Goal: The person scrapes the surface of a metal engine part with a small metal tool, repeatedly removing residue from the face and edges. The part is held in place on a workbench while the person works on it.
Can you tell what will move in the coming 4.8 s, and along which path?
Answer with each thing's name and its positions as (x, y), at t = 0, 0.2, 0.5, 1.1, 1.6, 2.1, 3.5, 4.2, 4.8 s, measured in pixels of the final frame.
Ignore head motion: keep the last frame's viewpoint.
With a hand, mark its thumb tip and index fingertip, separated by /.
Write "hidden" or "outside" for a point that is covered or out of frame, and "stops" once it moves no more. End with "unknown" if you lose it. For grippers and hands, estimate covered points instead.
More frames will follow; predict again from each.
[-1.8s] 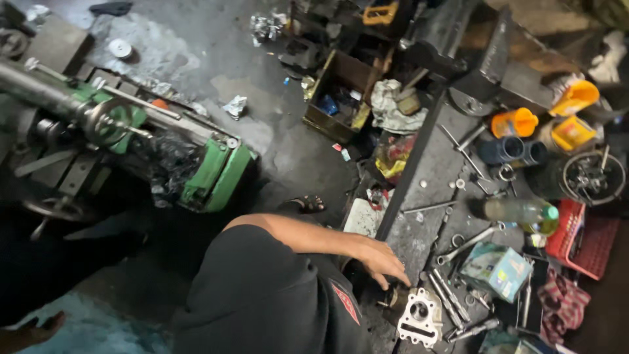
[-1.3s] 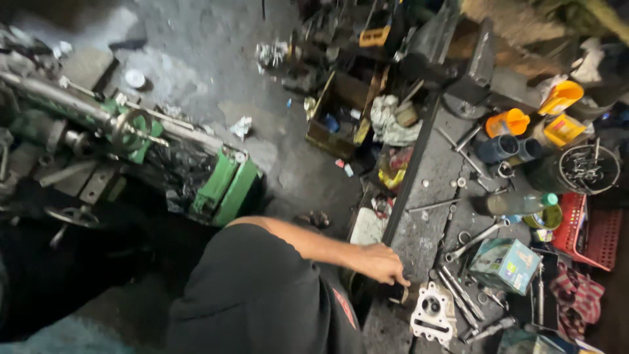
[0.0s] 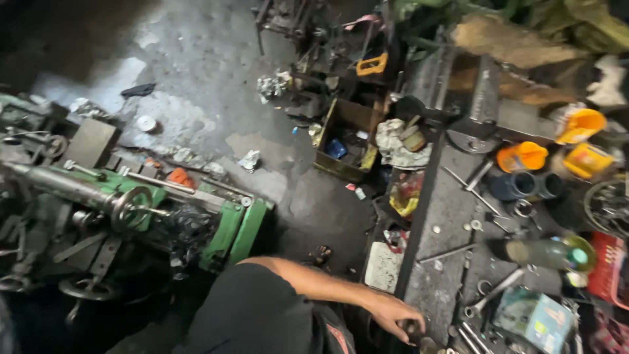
left hand: (408, 349)/(429, 336) outside/(458, 342) outside outside outside outside outside outside outside
right hand: (485, 348)/(466, 346) outside outside outside outside outside outside outside outside

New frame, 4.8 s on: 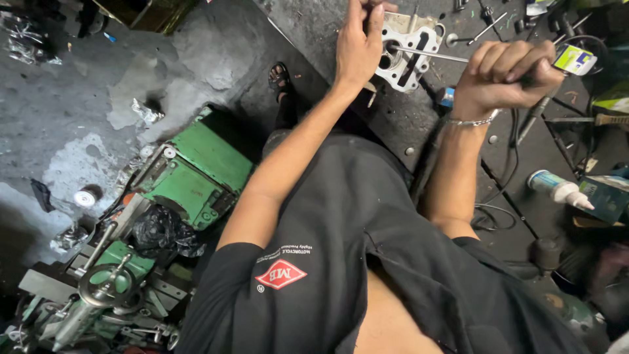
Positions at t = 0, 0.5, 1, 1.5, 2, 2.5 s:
silver engine cylinder head: (406, 51) (404, 44) (408, 39) stops
long metal scraper with dark handle: (466, 61) (465, 45) (433, 53) (454, 47) (462, 57) (468, 53)
left hand: (381, 2)/outside (372, 15)/(380, 4) (374, 20)/(387, 9) (378, 18)/(387, 10) (379, 21)/(390, 16) (378, 19)/(390, 14)
right hand: (541, 72)/(513, 84) (551, 44)/(524, 60) (470, 79)/(469, 84) (523, 57)/(515, 67) (529, 60)/(520, 72) (544, 52)/(524, 69)

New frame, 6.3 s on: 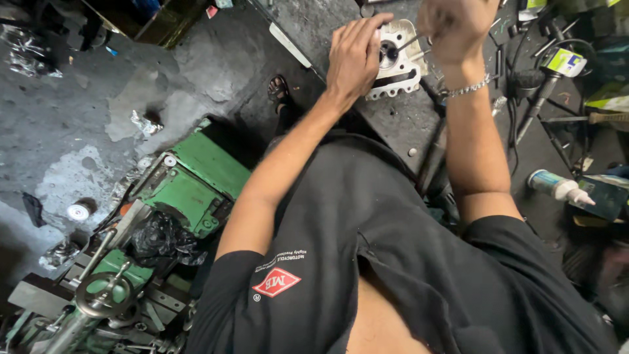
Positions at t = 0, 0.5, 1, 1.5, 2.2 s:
long metal scraper with dark handle: (421, 35) (422, 34) (441, 8) (443, 37) (461, 33)
right hand: outside/(451, 20) outside/(459, 6) outside outside/(487, 13) outside/(517, 21)

